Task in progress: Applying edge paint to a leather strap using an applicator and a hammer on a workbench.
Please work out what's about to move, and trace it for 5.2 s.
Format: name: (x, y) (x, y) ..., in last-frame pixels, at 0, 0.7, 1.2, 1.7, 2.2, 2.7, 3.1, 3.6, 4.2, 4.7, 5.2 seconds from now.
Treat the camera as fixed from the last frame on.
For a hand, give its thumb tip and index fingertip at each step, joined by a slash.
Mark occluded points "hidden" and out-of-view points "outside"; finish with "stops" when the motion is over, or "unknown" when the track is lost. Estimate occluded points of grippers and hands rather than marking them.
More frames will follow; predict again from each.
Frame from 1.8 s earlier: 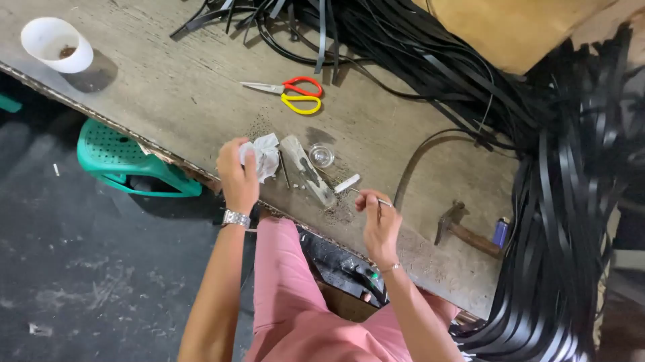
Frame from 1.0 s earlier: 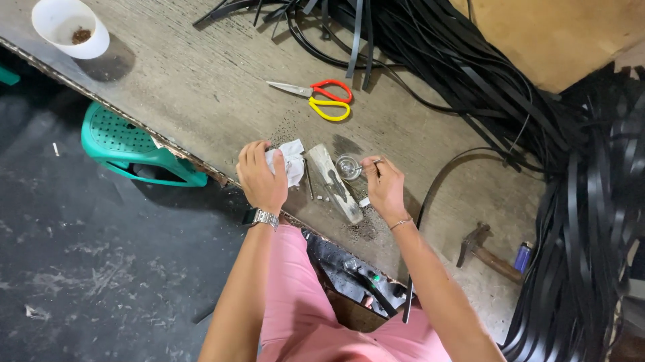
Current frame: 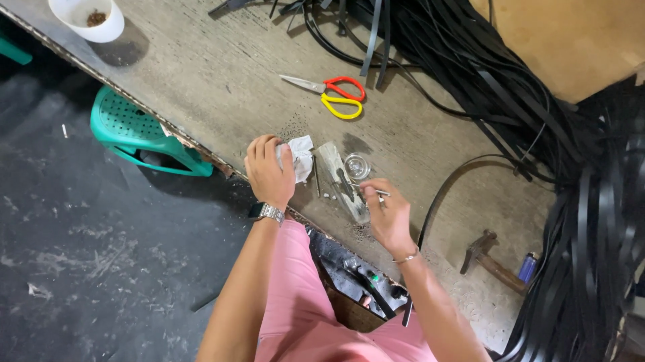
thin metal hole punch: (373, 190) (385, 177) (378, 168) (376, 179) (361, 181) (359, 183) (371, 208) (358, 199) (347, 180) (355, 195) (350, 184)
right hand: (369, 187)/(361, 187) (385, 174)/(377, 174) (375, 164)/(371, 166) (373, 174)/(362, 177) (362, 178)/(355, 179) (360, 180)/(352, 180) (365, 206)/(362, 203) (360, 200)/(359, 201) (350, 186)/(358, 200) (359, 201)/(357, 206) (357, 196)/(358, 202)

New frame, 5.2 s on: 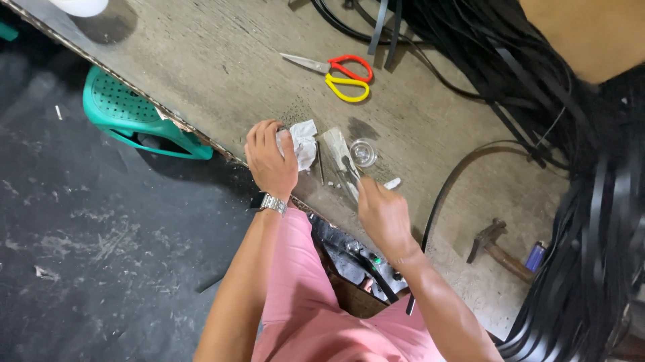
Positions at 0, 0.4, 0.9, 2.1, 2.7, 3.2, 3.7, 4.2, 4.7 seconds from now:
thin metal hole punch: (355, 175) (354, 170) (355, 172) (360, 182) (360, 180) (350, 159) (358, 174) (352, 163) (355, 167)
right hand: (362, 187)/(363, 194) (363, 180)/(364, 191) (363, 187)/(366, 197) (362, 187)/(371, 207) (364, 188)/(371, 207) (354, 167)/(364, 182) (356, 183)/(370, 197) (355, 172)/(365, 187) (357, 176)/(364, 192)

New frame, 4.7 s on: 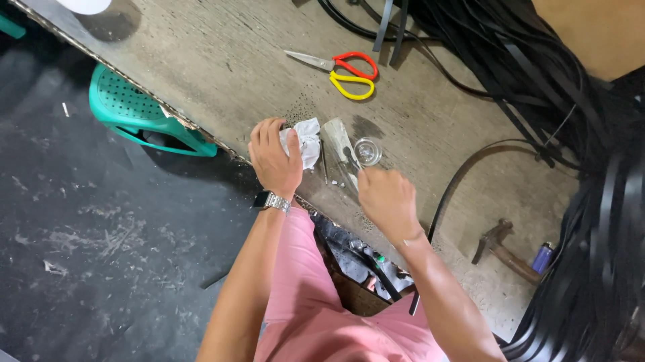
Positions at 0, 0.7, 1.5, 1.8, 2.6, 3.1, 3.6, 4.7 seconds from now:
thin metal hole punch: (358, 166) (358, 171) (357, 168) (355, 158) (361, 166) (354, 153) (381, 201) (484, 326)
crumpled white tissue: (305, 142) (305, 142) (307, 143) (306, 143) (306, 143) (307, 145) (303, 155) (474, 300)
left hand: (291, 131)/(284, 123) (290, 132)/(285, 124) (292, 132)/(285, 124) (293, 131)/(286, 124) (290, 133)/(285, 124) (294, 135)/(287, 126) (300, 160)/(296, 156) (461, 296)/(464, 308)
right hand: (360, 175)/(367, 191) (363, 180)/(369, 197) (362, 176)/(371, 187) (358, 166)/(367, 182) (362, 175)/(369, 188) (357, 163)/(361, 172) (392, 203)/(379, 202) (499, 342)/(469, 330)

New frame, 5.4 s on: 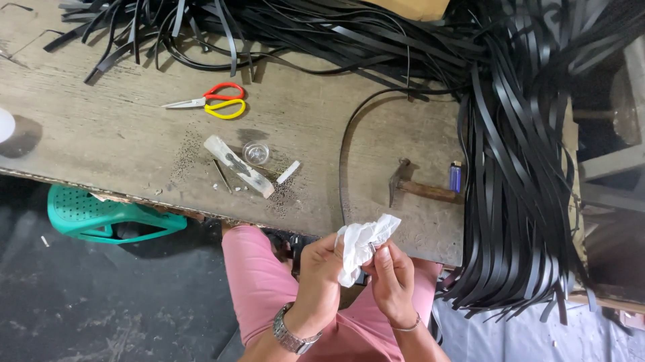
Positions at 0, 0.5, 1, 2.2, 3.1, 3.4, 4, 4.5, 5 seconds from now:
thin metal hole punch: (374, 248) (373, 249) (356, 241) (313, 221) (343, 195) (345, 196) (346, 196) (352, 203) (356, 208)
crumpled white tissue: (362, 244) (363, 244) (230, 182) (198, 165) stops
wooden-handled hammer: (419, 189) (419, 189) (419, 189) (419, 189) (419, 189) (419, 189) (419, 189) (419, 189) (406, 204)
left hand: (350, 239)/(370, 235) (347, 238)/(366, 258) (212, 187)/(221, 180) (315, 223)/(318, 218) (348, 195)/(351, 198) (349, 196)/(353, 198) (350, 198)/(355, 199) (351, 206)/(354, 213) (352, 208)/(355, 212)
right hand: (382, 248)/(372, 268) (381, 247)/(366, 272) (368, 247)/(356, 240) (339, 230)/(338, 205) (346, 230)/(354, 200) (345, 230)/(355, 201) (346, 229)/(357, 204) (411, 201)/(405, 183) (397, 213)/(408, 209)

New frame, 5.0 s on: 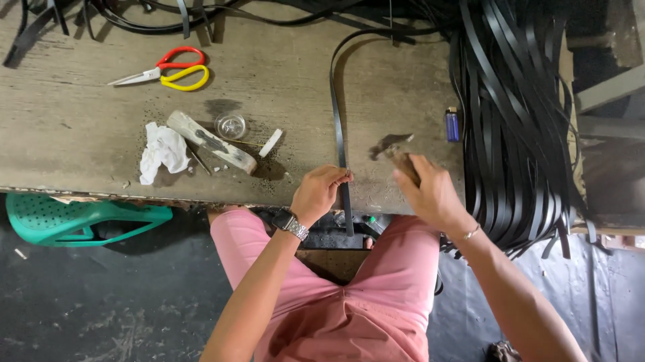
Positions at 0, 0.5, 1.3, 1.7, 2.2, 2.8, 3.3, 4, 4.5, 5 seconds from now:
thin metal hole punch: (349, 175) (350, 174) (346, 167) (321, 156) (336, 162) (341, 165) (346, 169) (347, 168) (344, 165) (333, 160)
wooden-handled hammer: (402, 163) (402, 177) (408, 147) (408, 147) (408, 147) (408, 147) (396, 160) (403, 150) (411, 145) (411, 145)
left hand: (344, 175)/(348, 179) (343, 176)/(350, 180) (349, 173)/(348, 176) (322, 156)/(330, 161) (338, 164)/(343, 169) (341, 171)/(346, 175) (341, 172)/(345, 174) (341, 173)/(347, 175) (343, 170)/(347, 173) (334, 161)/(340, 168)
right hand: (394, 174)/(404, 168) (379, 192)/(396, 192) (347, 190)/(350, 172) (344, 199)/(348, 175) (344, 205)/(348, 176) (361, 181)/(363, 160) (394, 176)/(401, 180) (398, 166)/(410, 171) (342, 192)/(344, 163) (342, 201)/(346, 170)

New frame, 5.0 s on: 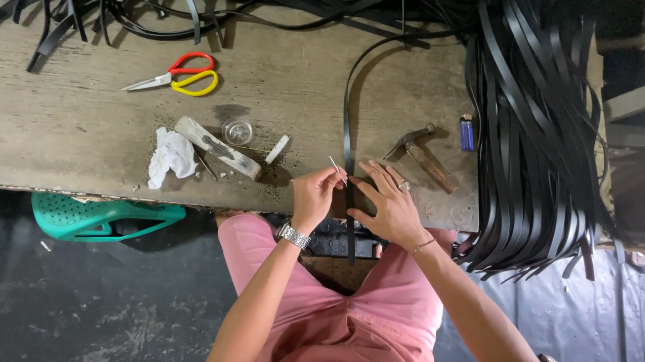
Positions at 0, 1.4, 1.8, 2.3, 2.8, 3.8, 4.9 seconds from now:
thin metal hole punch: (338, 170) (354, 180) (354, 180) (354, 180) (334, 165) (343, 169) (354, 183)
wooden-handled hammer: (420, 156) (396, 178) (408, 171) (415, 164) (415, 164) (415, 164) (384, 185)
left hand: (338, 171)/(345, 178) (349, 184)/(353, 183) (345, 184)/(353, 184) (344, 185)/(353, 185) (333, 168)/(340, 170) (343, 176)/(349, 179) (346, 183)/(350, 186)
right hand: (346, 212)/(351, 180) (399, 198)/(407, 199) (408, 188)/(416, 185) (359, 194)/(355, 174) (349, 205)/(352, 182) (348, 211)/(351, 182) (380, 204)/(390, 190)

